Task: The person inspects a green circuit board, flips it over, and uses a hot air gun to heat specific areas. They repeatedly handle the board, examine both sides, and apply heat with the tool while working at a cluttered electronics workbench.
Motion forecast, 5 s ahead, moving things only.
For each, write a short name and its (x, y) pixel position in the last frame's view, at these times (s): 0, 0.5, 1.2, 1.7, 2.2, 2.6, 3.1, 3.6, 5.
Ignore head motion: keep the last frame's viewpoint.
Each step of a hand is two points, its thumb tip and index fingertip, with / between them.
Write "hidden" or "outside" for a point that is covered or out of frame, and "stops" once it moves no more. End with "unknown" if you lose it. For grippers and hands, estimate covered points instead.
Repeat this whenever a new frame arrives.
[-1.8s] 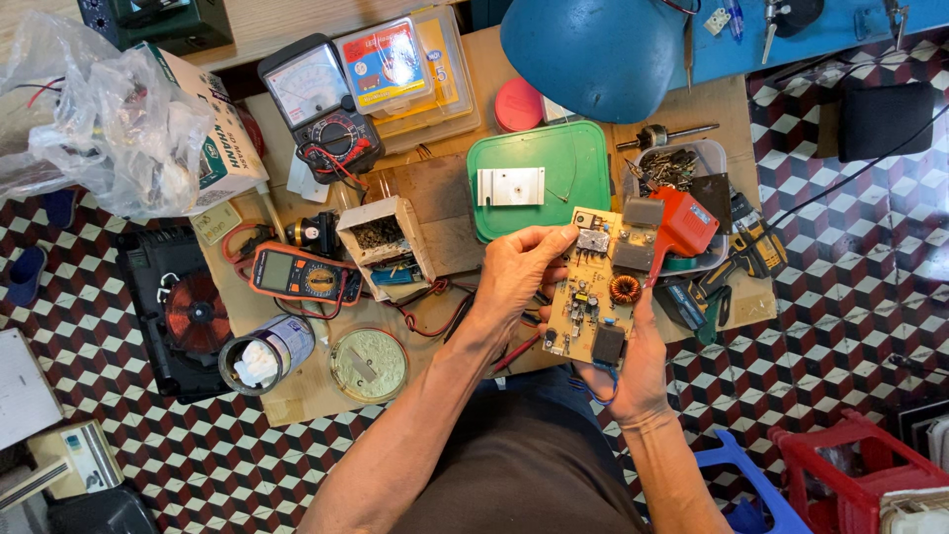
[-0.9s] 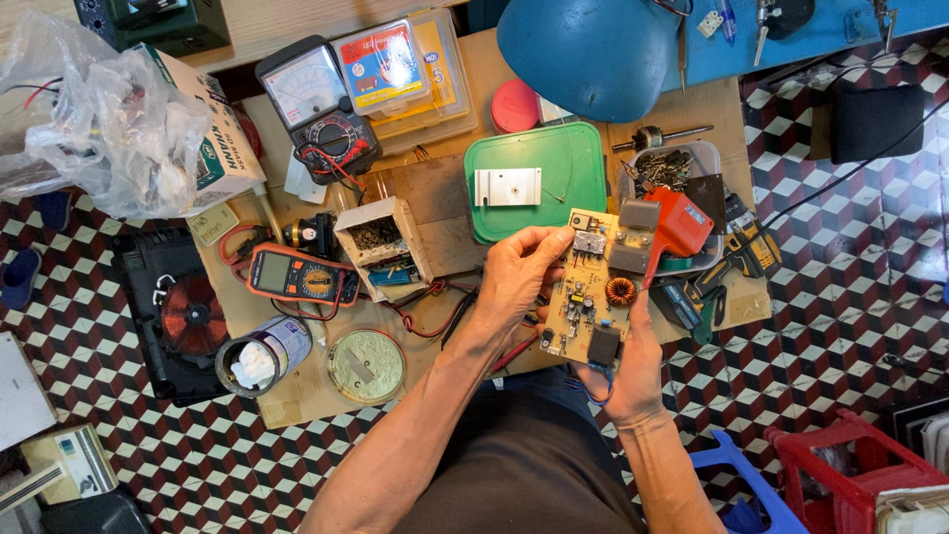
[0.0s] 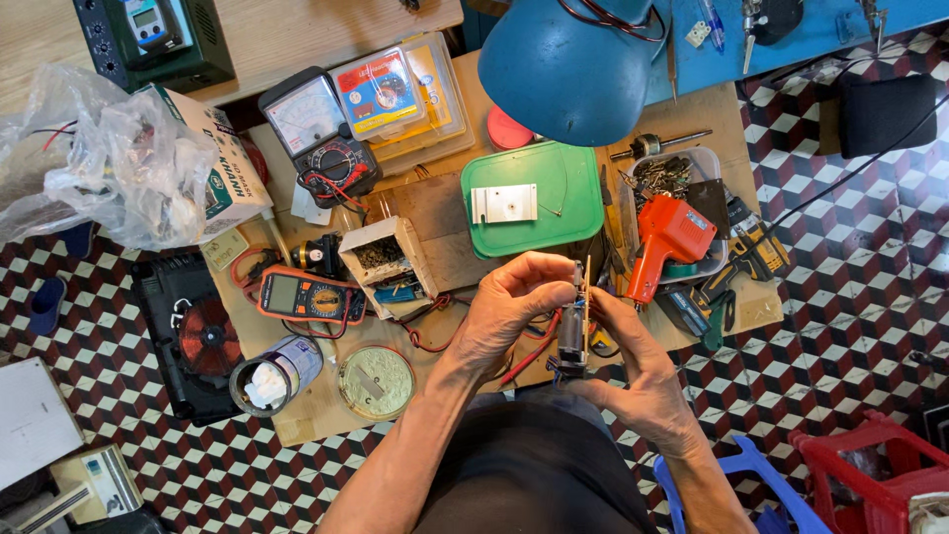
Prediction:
green circuit board: (575, 317) (543, 302) (547, 315) (550, 308) (549, 307) (548, 305) (547, 311) (552, 311) (516, 321)
left hand: (565, 291)/(571, 271) (510, 275)/(538, 232) (534, 256)/(561, 248) (546, 255)/(560, 240) (549, 253)/(559, 239) (556, 254)/(555, 243) (539, 253)/(555, 238) (552, 259)/(563, 241) (509, 269)/(525, 261)
right hand: (570, 391)/(594, 291) (522, 350)/(585, 278) (594, 244)/(594, 221) (586, 232)/(580, 212) (584, 234)/(578, 216) (582, 236)/(576, 218) (619, 238)/(616, 218) (584, 246)/(590, 217) (708, 259)/(704, 258)

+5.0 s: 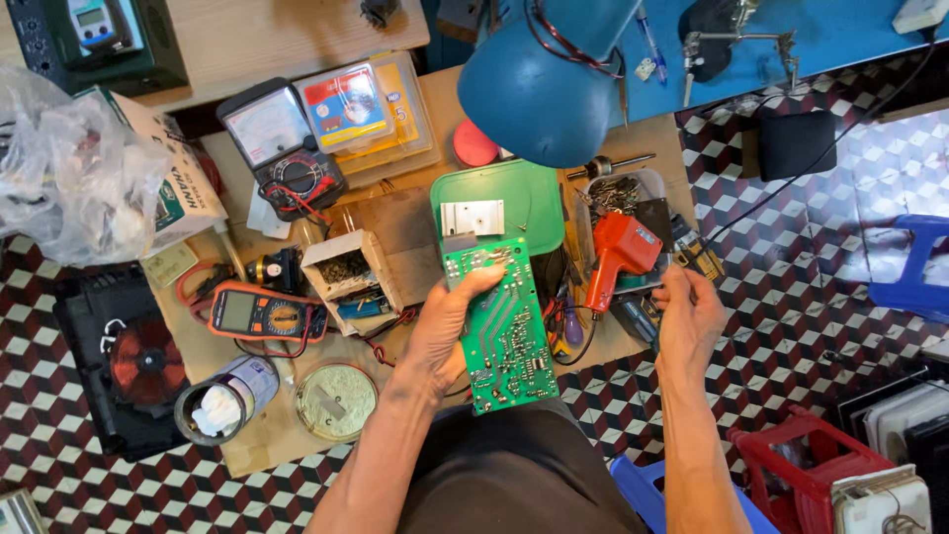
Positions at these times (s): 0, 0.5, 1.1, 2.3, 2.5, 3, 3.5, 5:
green circuit board: (500, 323) (475, 359) (442, 347) (424, 366) (447, 353) (526, 291) (512, 278) (536, 214)
orange soldering gun: (623, 249) (655, 250) (747, 360) (663, 253) stops
aluminium heat sink: (472, 218) (472, 218) (472, 218) (469, 218) (626, 175) (746, 3) (720, 21) (720, 21)
left hand: (494, 272)/(508, 264) (451, 307)/(467, 302) (410, 304)/(422, 295) (388, 318)/(400, 308) (415, 302)/(428, 291) (490, 249)/(502, 239) (478, 240)/(490, 232) (517, 226)/(486, 196)
right hand: (673, 267)/(668, 266) (620, 253)/(625, 256) (677, 361)/(677, 343) (501, 235)/(493, 185) (608, 195)/(645, 145) (706, 34)/outside (574, 237)/(584, 225) (587, 247)/(588, 233)

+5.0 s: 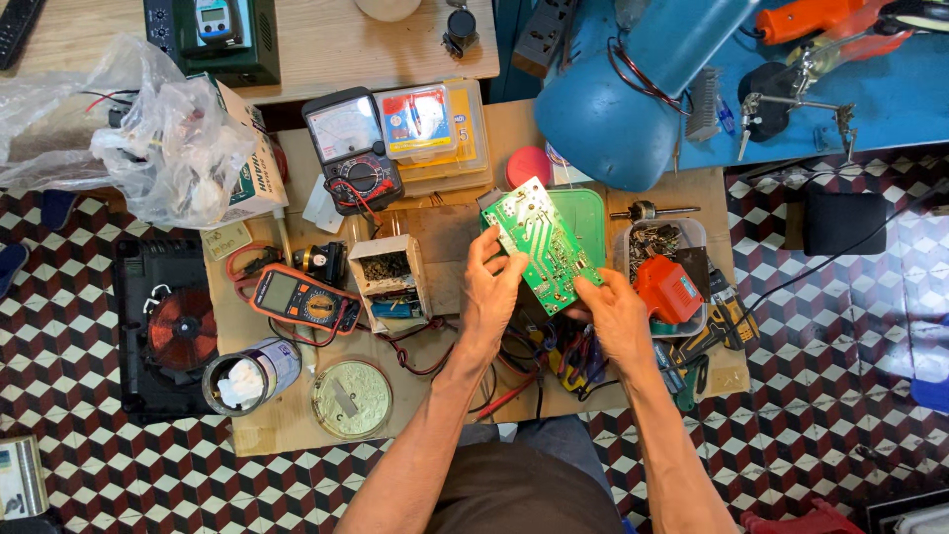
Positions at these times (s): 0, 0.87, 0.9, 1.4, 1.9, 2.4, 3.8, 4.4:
blue spool of solder wire: hidden hidden hidden hidden hidden hidden (564, 157) (464, 163)
left hand: (524, 254)/(499, 226) (528, 204)/(498, 186) (529, 204)/(499, 187) (506, 213)/(491, 205) (538, 245)/(534, 232) (513, 224)/(515, 222) (540, 151)/(548, 132) (460, 108)/(467, 88)
right hand: (583, 280)/(586, 270) (584, 209)/(582, 215) (582, 211)/(579, 217) (574, 219)/(565, 220) (543, 215)/(543, 216) (538, 232)/(537, 222) (603, 200)/(593, 203) (678, 317)/(677, 325)

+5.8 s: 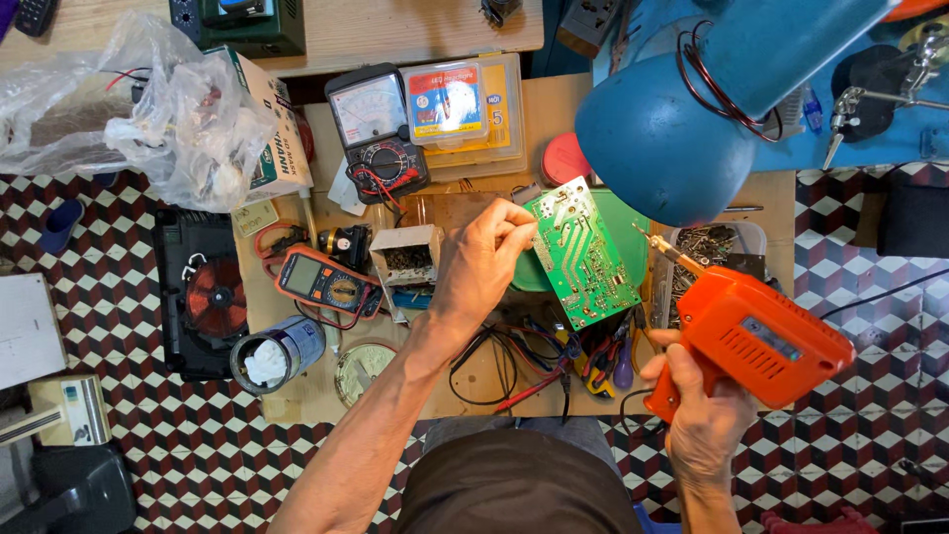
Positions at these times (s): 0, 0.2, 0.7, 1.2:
orange soldering gun: (749, 338) (723, 324) (635, 395) (475, 309)
left hand: (532, 225)/(527, 223) (541, 216)/(533, 214) (460, 206)/(461, 207) (422, 162)/(421, 157)
right hand: (677, 348)/(686, 329) (654, 333)/(652, 323) (585, 408)/(599, 372) (451, 345)/(459, 328)

